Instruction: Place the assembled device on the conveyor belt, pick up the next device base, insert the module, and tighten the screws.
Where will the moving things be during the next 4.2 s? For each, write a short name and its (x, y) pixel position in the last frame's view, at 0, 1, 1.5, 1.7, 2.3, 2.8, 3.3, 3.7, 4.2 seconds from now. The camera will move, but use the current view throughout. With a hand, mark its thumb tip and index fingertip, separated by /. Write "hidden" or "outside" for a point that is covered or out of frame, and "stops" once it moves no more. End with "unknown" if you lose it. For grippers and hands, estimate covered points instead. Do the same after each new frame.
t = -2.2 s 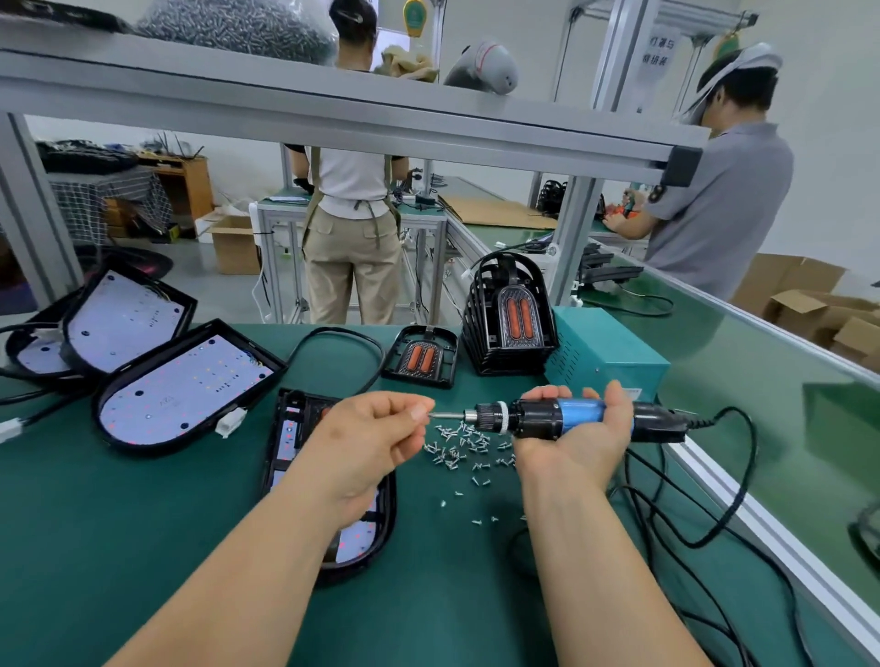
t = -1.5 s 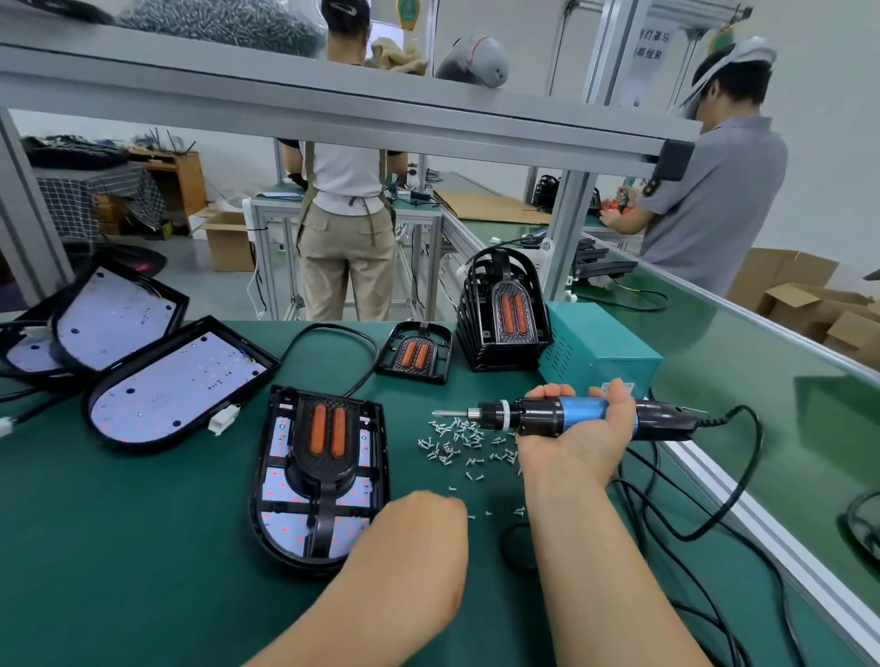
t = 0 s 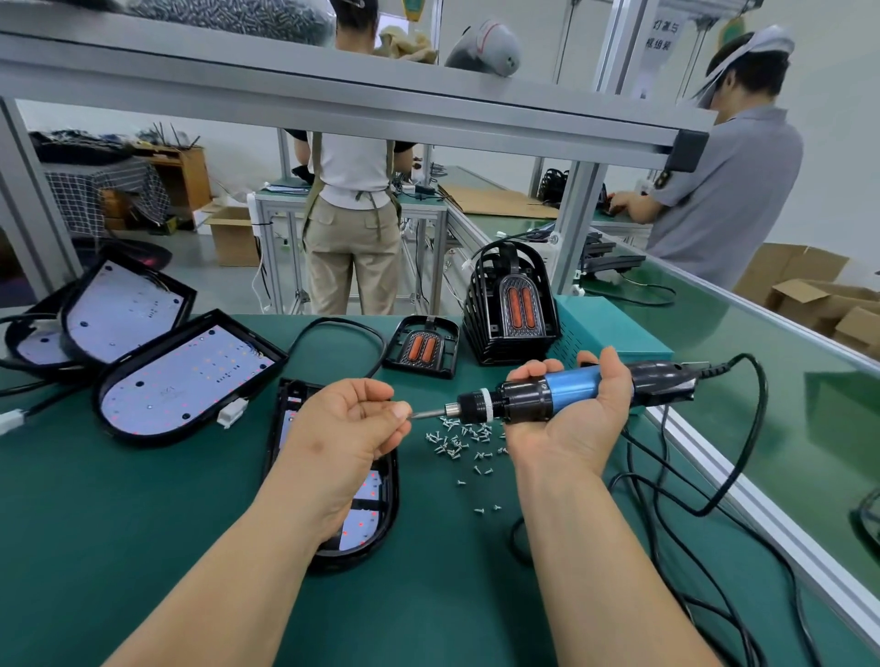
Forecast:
blue and black electric screwdriver: (573, 389) (462, 394) (468, 389) (465, 389) (406, 385) (380, 369) (162, 342) (242, 351) (263, 354)
assembled black lamp with orange strips: (334, 474) (343, 469) (362, 445) (364, 443) (354, 452) stops
small silver screw: (411, 415) (314, 480) (333, 465) (329, 468) (305, 473) (305, 473) hidden hidden hidden
left hand: (403, 408)/(393, 395) (353, 542)/(342, 442) (359, 530)/(320, 386) (360, 528)/(318, 383) (353, 518)/(354, 421) (351, 513)/(351, 432) (351, 509)/(345, 426) stops
right hand: (591, 342)/(576, 358) (480, 339)/(474, 343) (491, 338)/(490, 339) (490, 340)/(489, 337) (445, 327)/(451, 336) (425, 313)/(434, 325) (274, 301)/(310, 304) (331, 299)/(352, 307) (331, 305)/(359, 310)

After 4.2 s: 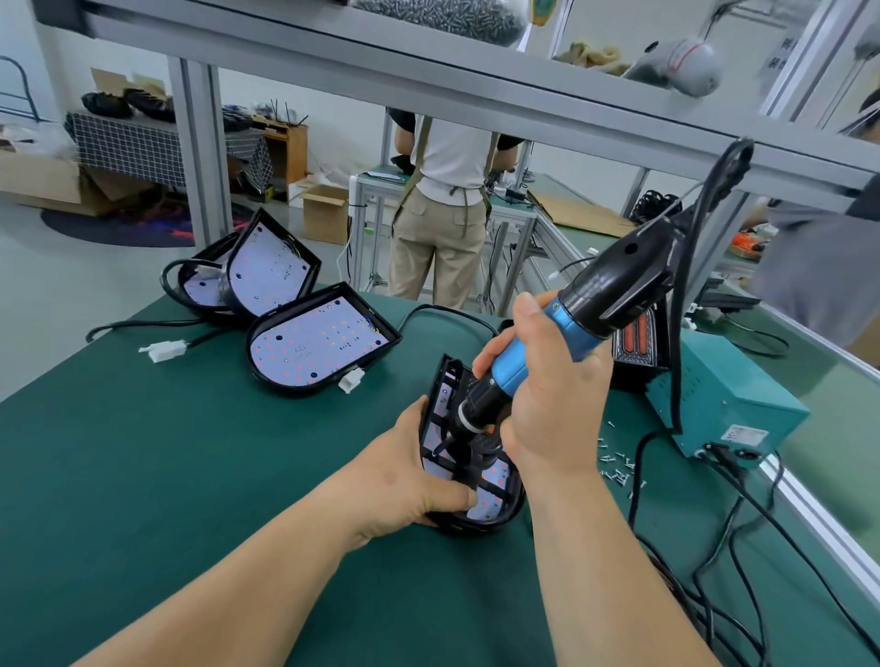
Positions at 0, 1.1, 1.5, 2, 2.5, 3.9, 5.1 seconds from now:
blue and black electric screwdriver: (545, 344) (574, 363) (655, 366) (517, 403) (501, 406) (501, 469) (501, 469)
assembled black lamp with orange strips: (469, 447) (474, 442) (427, 386) (413, 370) (425, 371) (462, 401) (418, 347)
left hand: (472, 498)/(469, 413) (472, 499)/(474, 418) (415, 464)/(411, 350) (410, 451)/(399, 375) (423, 453)/(413, 373) (436, 484)/(463, 455) (412, 381)/(413, 353)
right hand: (519, 302)/(525, 310) (572, 312)/(577, 323) (647, 313)/(646, 331) (487, 403)/(498, 406) (473, 404)/(498, 398) (520, 360)/(509, 359) (484, 335)/(438, 354)

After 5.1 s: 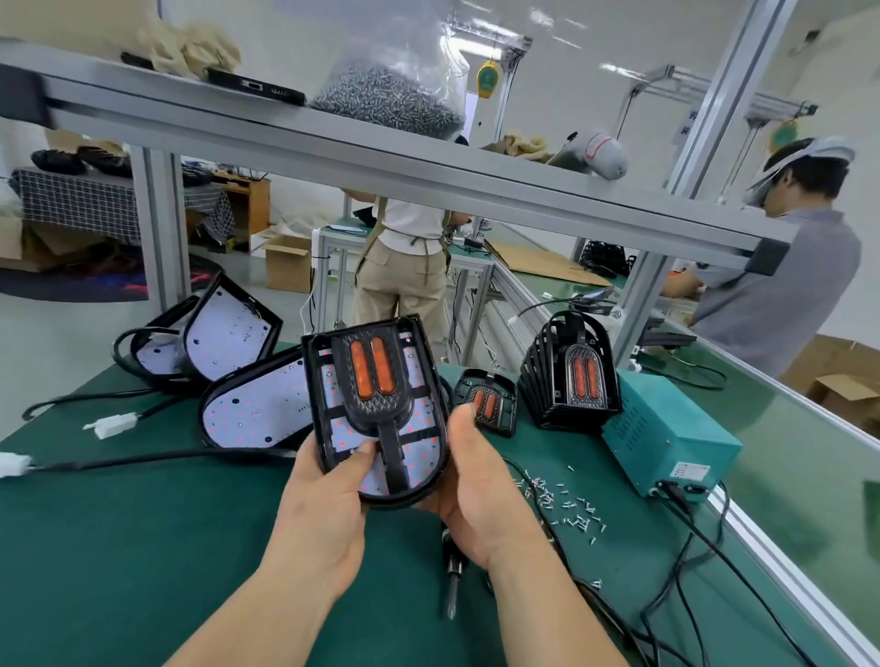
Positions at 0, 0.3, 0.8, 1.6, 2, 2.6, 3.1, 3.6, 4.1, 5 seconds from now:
assembled black lamp with orange strips: (378, 410) (397, 418) (417, 412) (358, 438) (357, 437) (403, 410) (389, 447) (350, 420) (363, 423) (583, 433)
left hand: (373, 444)/(374, 415) (305, 408)/(279, 405) (180, 383)/(208, 369) (310, 474)/(346, 461) (323, 476)/(359, 450) (357, 428)/(372, 415) (352, 471)/(330, 408) (326, 443)/(263, 386) (337, 440)/(281, 380) (521, 441)/(543, 419)
right hand: (440, 396)/(399, 415) (419, 445)/(417, 421) (437, 440)/(435, 414) (403, 463)/(404, 428) (404, 452)/(390, 440) (421, 430)/(423, 403) (449, 408)/(433, 404) (462, 423)/(441, 422) (422, 429)/(389, 422) (628, 475)/(602, 450)

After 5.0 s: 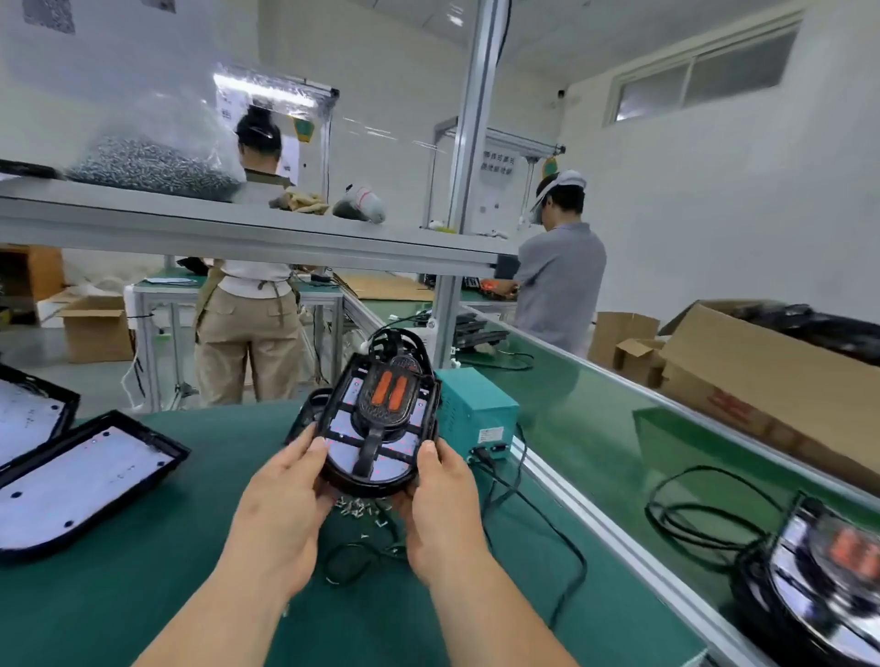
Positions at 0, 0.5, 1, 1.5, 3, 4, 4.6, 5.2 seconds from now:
assembled black lamp with orange strips: (380, 424) (634, 477) outside outside hidden hidden hidden hidden
black lamp base with white LED board: (80, 484) (80, 484) (80, 484) (80, 484) (80, 484) (105, 500) (121, 546) (217, 549)
left hand: (326, 443)/(341, 420) (576, 486)/(583, 456) (805, 524)/(797, 487) (847, 564)/(815, 505) (395, 446)/(384, 419) (130, 519)/(164, 504) (77, 496)/(116, 507) (177, 539)/(187, 515)
right hand: (420, 446)/(402, 433) (677, 516)/(663, 498) outside outside (448, 426)/(460, 408) (158, 503)/(162, 511) (183, 533)/(180, 526) (333, 414)/(331, 433)

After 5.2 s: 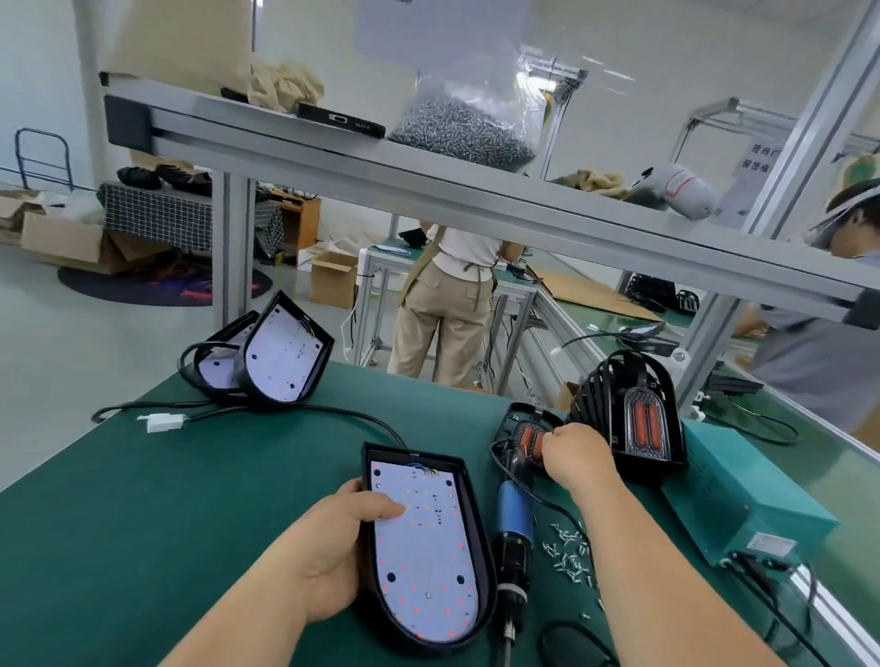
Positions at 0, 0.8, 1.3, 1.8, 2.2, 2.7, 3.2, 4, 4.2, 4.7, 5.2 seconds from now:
black lamp base with white LED board: (425, 547) (420, 540) (418, 539) (423, 552) (412, 542) (417, 535) (417, 532) (397, 517) (397, 518) (391, 511) (438, 499)
black module frame with orange strips: (532, 439) (535, 425) (528, 353) (427, 493) (417, 513) (420, 502) (424, 500) (401, 494) (402, 494) (395, 493) (441, 480)
left hand: (398, 524)/(406, 498) (400, 514)/(412, 490) (383, 451)/(426, 490) (352, 431)/(417, 475) (343, 422)/(421, 464) (394, 458)/(406, 460) (368, 429)/(425, 461) (336, 422)/(404, 450) (336, 422)/(402, 452) (381, 451)/(381, 441) (437, 472)/(415, 438)
right hand: (553, 436)/(547, 457) (535, 436)/(565, 431) (568, 355)/(543, 346) (382, 458)/(360, 473) (385, 458)/(347, 441) (447, 391)/(446, 433) (441, 393)/(464, 406) (366, 482)/(402, 460) (364, 477)/(405, 423) (390, 450)/(414, 420) (492, 446)/(460, 470)

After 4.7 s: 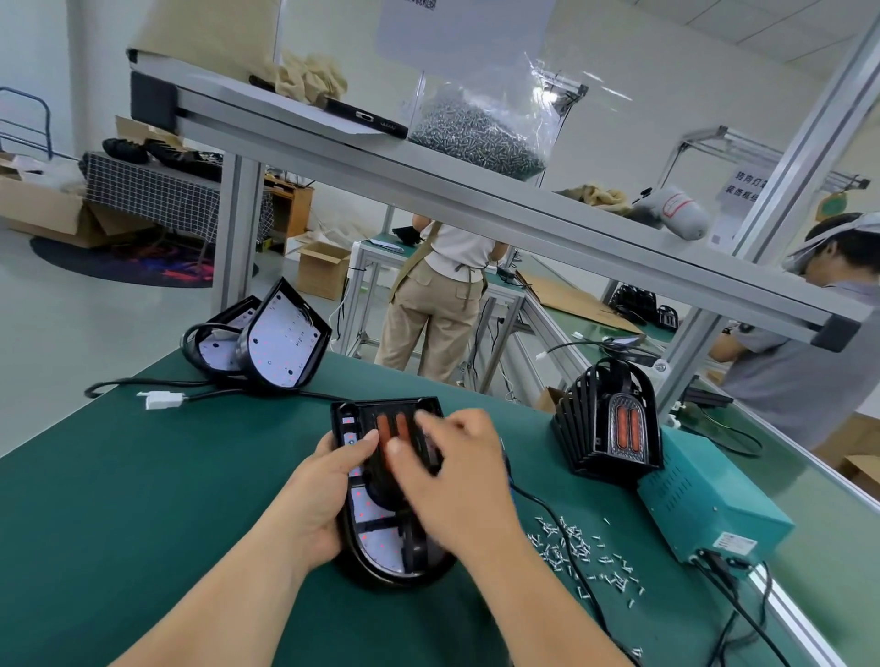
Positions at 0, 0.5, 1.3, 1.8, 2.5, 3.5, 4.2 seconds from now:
blue and black electric screwdriver: hidden hidden (525, 519) (563, 473) (708, 515) (783, 573) (811, 570)
black lamp base with white LED board: (392, 495) (439, 484) (401, 489) (404, 500) (435, 545) (435, 528) (435, 528)
black module frame with orange strips: (393, 479) (441, 469) (403, 475) (407, 486) (441, 529) (442, 517) (442, 517)
left hand: (382, 438)/(382, 429) (439, 459)/(415, 428) (412, 506)/(407, 477) (421, 516)/(402, 478) (455, 551)/(386, 454) (508, 518)/(527, 526) (555, 533)/(569, 544)
right hand: (393, 437)/(415, 410) (489, 439)/(457, 460) (487, 483)/(520, 502) (513, 468)/(561, 478) (672, 469)/(661, 468) (709, 514)/(681, 506) (766, 522)/(710, 508)

